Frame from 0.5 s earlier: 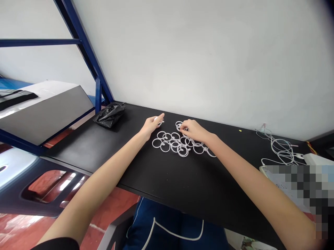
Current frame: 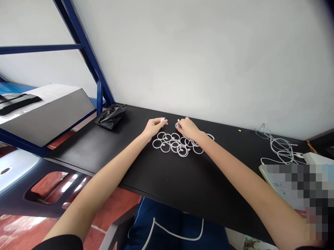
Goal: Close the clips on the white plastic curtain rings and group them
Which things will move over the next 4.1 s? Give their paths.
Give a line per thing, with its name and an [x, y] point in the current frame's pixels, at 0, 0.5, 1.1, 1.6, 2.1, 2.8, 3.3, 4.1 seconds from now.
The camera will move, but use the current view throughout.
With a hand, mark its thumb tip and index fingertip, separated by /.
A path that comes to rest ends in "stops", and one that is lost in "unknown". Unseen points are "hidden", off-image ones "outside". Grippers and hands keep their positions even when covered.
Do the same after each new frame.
bunch of white plastic curtain rings: [178, 125] [184, 125] [180, 128] [179, 129] [180, 129] [185, 139] [186, 140] [181, 141]
left hand: [168, 120]/[167, 125] [171, 123]/[169, 126] [177, 123]/[180, 128] [176, 122]/[183, 128] [184, 131]/[187, 130] [192, 149]/[188, 150] [193, 147]/[196, 154] [191, 149]/[193, 155]
right hand: [178, 128]/[181, 131] [184, 124]/[185, 129] [182, 129]/[178, 129] [185, 127]/[183, 127] [186, 125]/[185, 120] [179, 139]/[171, 133] [180, 137]/[170, 131] [181, 134]/[172, 131]

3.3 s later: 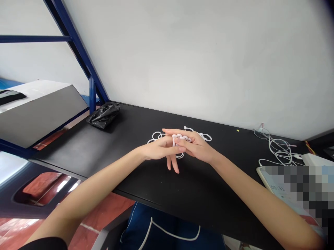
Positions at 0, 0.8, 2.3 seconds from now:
bunch of white plastic curtain rings: [181, 142] [176, 142] [188, 168]
left hand: [188, 149]/[191, 157] [186, 152]/[189, 157] [186, 172]/[177, 191]
right hand: [174, 138]/[164, 132] [175, 135]/[167, 131] [185, 198]/[191, 173]

